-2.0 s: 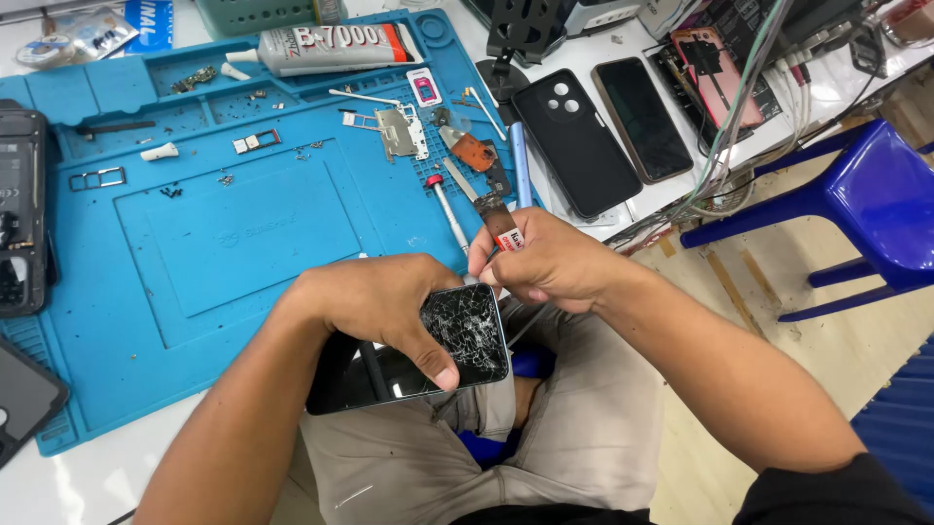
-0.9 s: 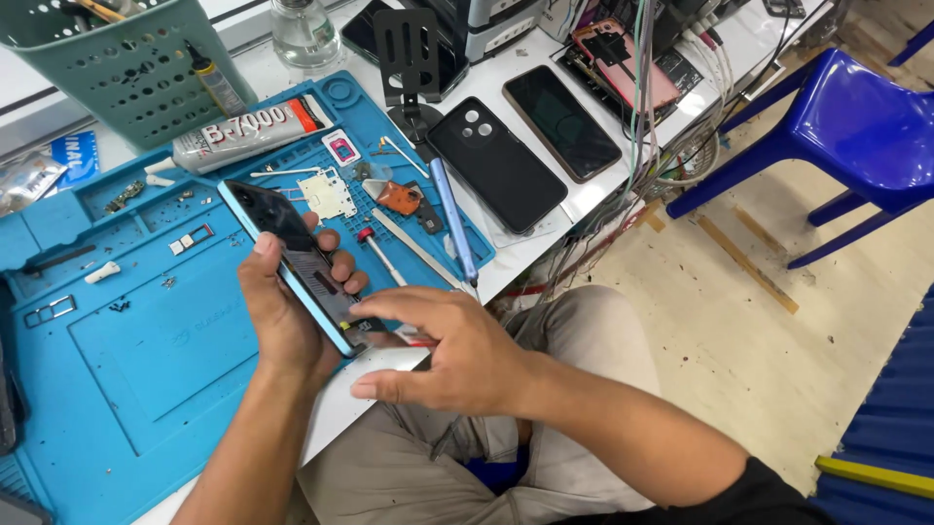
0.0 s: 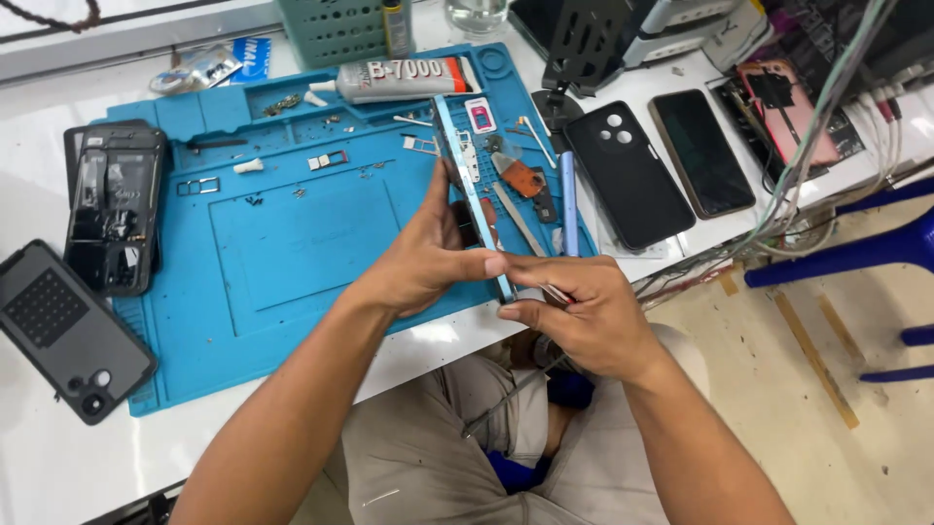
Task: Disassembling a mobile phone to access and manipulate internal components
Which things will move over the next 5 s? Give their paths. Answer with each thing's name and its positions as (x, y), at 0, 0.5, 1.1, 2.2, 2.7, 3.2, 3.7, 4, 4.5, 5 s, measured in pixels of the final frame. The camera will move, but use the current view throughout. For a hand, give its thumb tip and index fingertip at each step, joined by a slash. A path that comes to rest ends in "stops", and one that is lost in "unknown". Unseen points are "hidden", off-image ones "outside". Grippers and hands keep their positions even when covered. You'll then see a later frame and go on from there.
Infinix phone body with cracked screen: (470, 201) (460, 184) (441, 175) (423, 182) (423, 180) (440, 181) (442, 180) (444, 186) (423, 187) (425, 190)
light blue phone mid-frame: (474, 201) (471, 183) (459, 170) (434, 181) (436, 179) (448, 180) (448, 177) (445, 185) (438, 182) (498, 171)
flat metal pry tool with red and white label: (552, 293) (555, 286) (522, 287) (499, 286) (526, 273) (520, 253) (517, 247) (515, 260) (506, 248) (574, 254)
left hand: (515, 263)/(457, 137) (510, 245)/(426, 135) (505, 242)/(437, 139) (453, 261)/(477, 188) (438, 267)/(458, 166) (451, 274)/(489, 192) (454, 260)/(493, 197) (436, 244)/(481, 179) (382, 165)/(465, 161) (370, 155)/(463, 150)
right hand: (500, 308)/(501, 275) (507, 289)/(502, 258) (490, 275)/(505, 225) (504, 295)/(496, 249) (490, 288)/(492, 229) (484, 290)/(492, 225) (477, 290)/(498, 222) (459, 291)/(495, 222) (455, 280)/(490, 222) (561, 271)/(528, 231)

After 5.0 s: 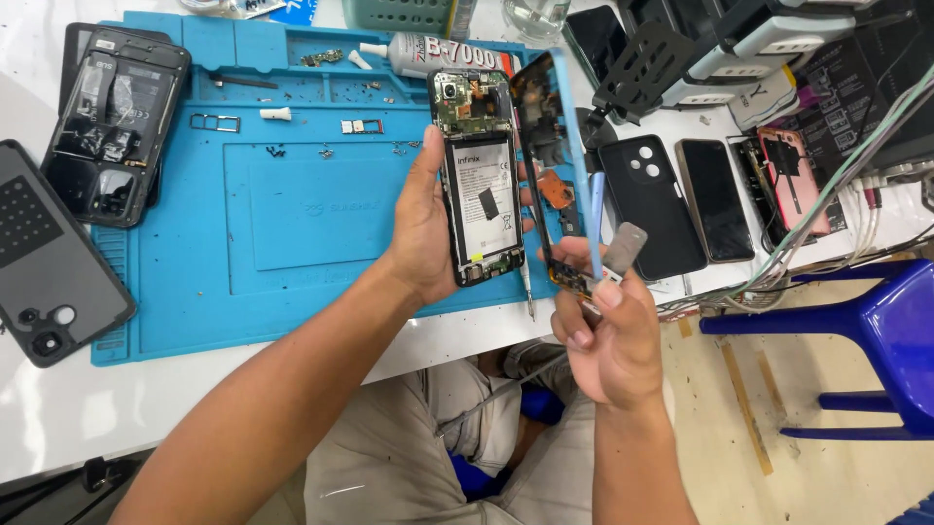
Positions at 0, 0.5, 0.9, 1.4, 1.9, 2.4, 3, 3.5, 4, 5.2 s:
Infinix phone body with cracked screen: (479, 178) (487, 186) (474, 176) (490, 166) (515, 175) (465, 167) (424, 155) (445, 165) (418, 139) (531, 234)
light blue phone mid-frame: (556, 175) (646, 203) (689, 206) (646, 201) (644, 216) (616, 196) (555, 125) (549, 110) stops
flat metal pry tool with red and white label: (613, 273) (657, 288) (692, 286) (683, 287) (671, 267) (660, 247) (587, 172) (603, 185) (558, 245) hidden
left hand: (435, 130)/(525, 147) (447, 136)/(543, 150) (430, 133)/(525, 140) (460, 134)/(527, 140) (505, 154)/(534, 143) (435, 136)/(505, 133) (394, 131)/(455, 111) (417, 134)/(486, 119) (392, 124)/(457, 97) (474, 180)/(577, 225)
right hand: (600, 287)/(566, 241) (712, 311)/(608, 263) (731, 309)/(651, 262) (648, 280)/(682, 249) (642, 274)/(697, 241) (621, 247)/(665, 216) (560, 157)/(597, 148) (572, 181)/(602, 166) (562, 251)/(560, 228) (613, 218)/(623, 179)

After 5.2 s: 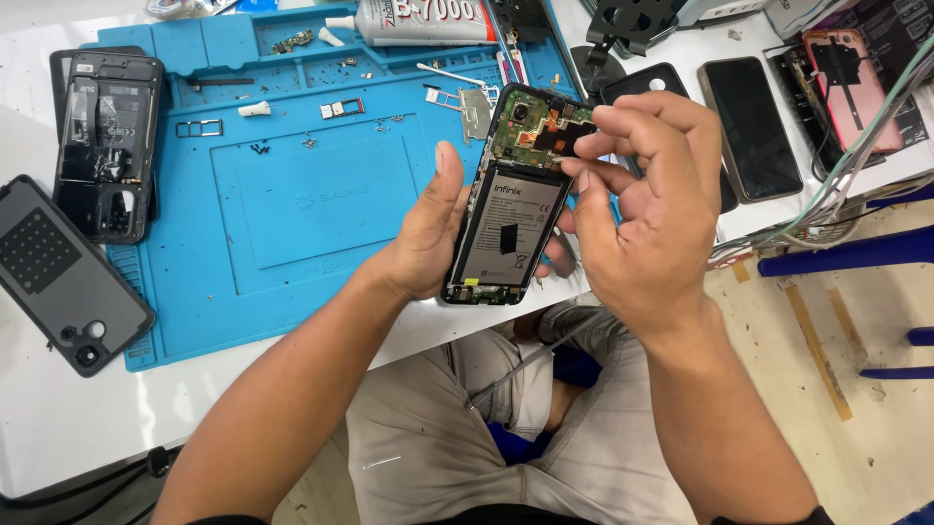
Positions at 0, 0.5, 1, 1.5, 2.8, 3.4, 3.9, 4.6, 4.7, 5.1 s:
Infinix phone body with cracked screen: (515, 197) (519, 208) (524, 211) (525, 213) (507, 192) (492, 183) (475, 165) (452, 147) (444, 145) (442, 141)
left hand: (441, 147)/(570, 179) (464, 167)/(573, 185) (478, 174)/(574, 195) (483, 174)/(574, 192) (452, 143)/(564, 176) (416, 125)/(555, 162) (402, 116)/(530, 137) (387, 112)/(499, 111) (383, 112)/(490, 106) (385, 108)/(488, 103)
right hand: (600, 167)/(600, 120) (601, 174)/(608, 112) (616, 173)/(615, 112) (614, 174)/(614, 111) (643, 185)/(679, 151) (605, 261)/(618, 255) (592, 267)/(603, 262) (596, 321)/(601, 317) (594, 327)/(585, 328) (589, 282)/(564, 262)

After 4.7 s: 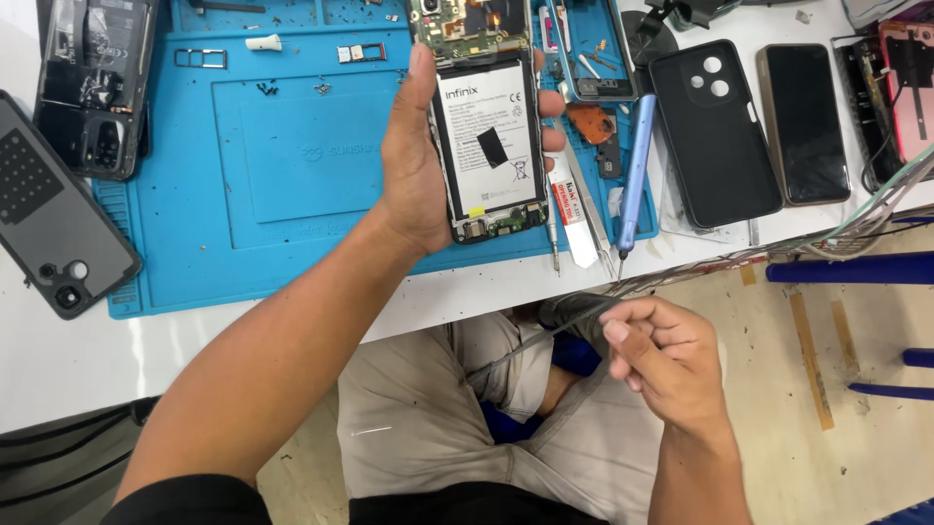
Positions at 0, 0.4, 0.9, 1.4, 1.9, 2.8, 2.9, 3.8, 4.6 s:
Infinix phone body with cracked screen: (482, 105) (478, 99) (478, 109) (474, 103) (464, 97) (482, 109) (489, 108) (500, 118) (501, 118)
flat metal pry tool with red and white label: (568, 203) (568, 203) (568, 199) (570, 198) (622, 210) (628, 176) (675, 165) (668, 187) (623, 189)
left hand: (416, 57)/(539, 64) (419, 52)/(536, 61) (418, 55)/(534, 60) (417, 55)/(530, 55) (405, 50)/(525, 47) (418, 58)/(556, 56) (427, 61)/(558, 64) (429, 68)/(565, 86) (443, 74)/(563, 86)
right hand: (613, 323)/(603, 323) (614, 274)/(591, 251) (600, 269)/(582, 249) (593, 251)/(587, 249) (639, 208)/(645, 208) (606, 175)/(593, 191) (653, 152)/(635, 154) (650, 172)/(631, 154) (597, 183)/(597, 161)

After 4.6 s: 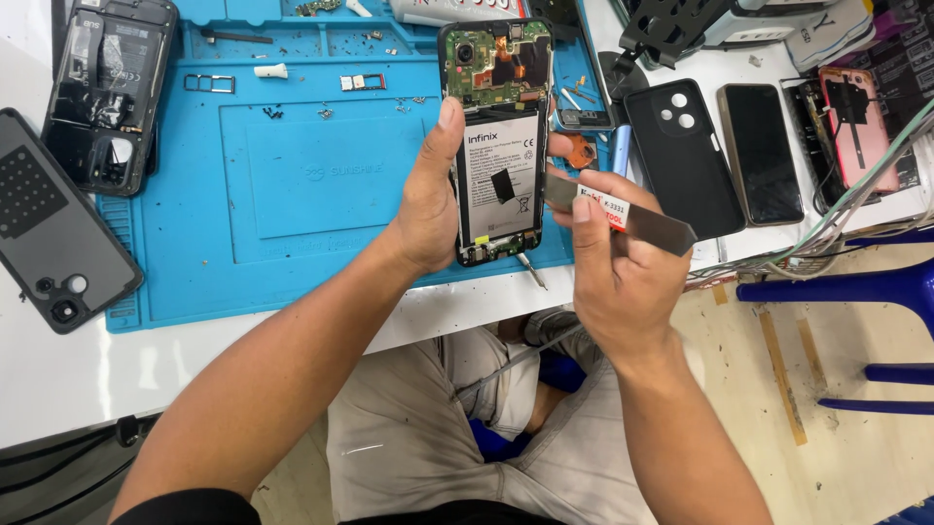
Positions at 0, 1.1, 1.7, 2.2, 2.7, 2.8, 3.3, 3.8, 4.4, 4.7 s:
Infinix phone body with cracked screen: (498, 146) (503, 151) (519, 144) (516, 151) (520, 161) (520, 161) (519, 162) (520, 156) (515, 151) (515, 150)
flat metal pry tool with red and white label: (607, 209) (627, 207) (618, 211) (642, 207) (649, 213) (649, 212) (643, 213) (637, 233) (643, 244) (637, 244)
left hand: (446, 106)/(551, 119) (465, 114)/(541, 126) (514, 123)/(539, 119) (486, 115)/(549, 136) (484, 115)/(566, 153) (482, 114)/(564, 148) (481, 111)/(565, 146) (486, 111)/(565, 144) (477, 109)/(561, 135) (478, 109)/(561, 136)
right hand: (583, 204)/(581, 185) (582, 194)/(570, 182) (590, 198)/(589, 185) (592, 200)/(583, 191) (595, 207)/(591, 201) (595, 207)/(594, 201) (596, 209)/(598, 203) (592, 208)/(593, 196) (599, 218)/(601, 210) (593, 221)/(596, 214)

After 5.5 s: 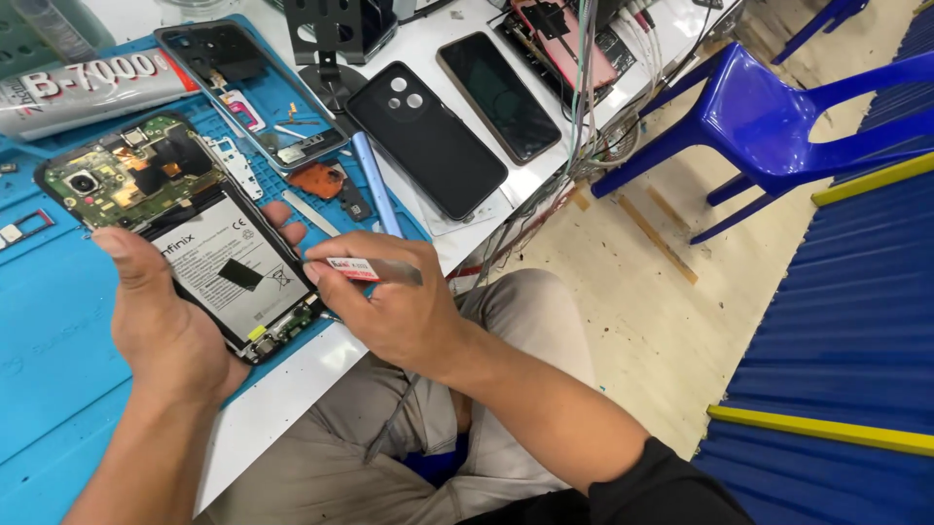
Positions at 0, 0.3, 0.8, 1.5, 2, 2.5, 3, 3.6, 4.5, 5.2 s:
Infinix phone body with cracked screen: (187, 238) (185, 237) (192, 243) (190, 252) (190, 248) (201, 232) (205, 231) (208, 237) (224, 247) (172, 261)
flat metal pry tool with red and white label: (355, 268) (366, 249) (377, 243) (376, 245) (378, 244) (370, 225) (383, 223) (389, 228) (386, 239) (369, 271)
left hand: (104, 242)/(230, 188) (96, 239)/(239, 196) (89, 237)/(264, 210) (76, 242)/(257, 209) (82, 237)/(258, 209) (110, 209)/(251, 212) (116, 206)/(254, 208) (112, 209)/(258, 210) (113, 218)/(252, 232) (54, 236)/(245, 215)
right hand: (311, 265)/(309, 255) (312, 260)/(312, 256) (327, 264)/(328, 258) (332, 267)/(333, 262) (332, 262)/(338, 254) (332, 224)/(337, 214) (339, 225)/(345, 215) (339, 232)/(345, 220) (349, 248)/(344, 249) (310, 272)/(316, 254)

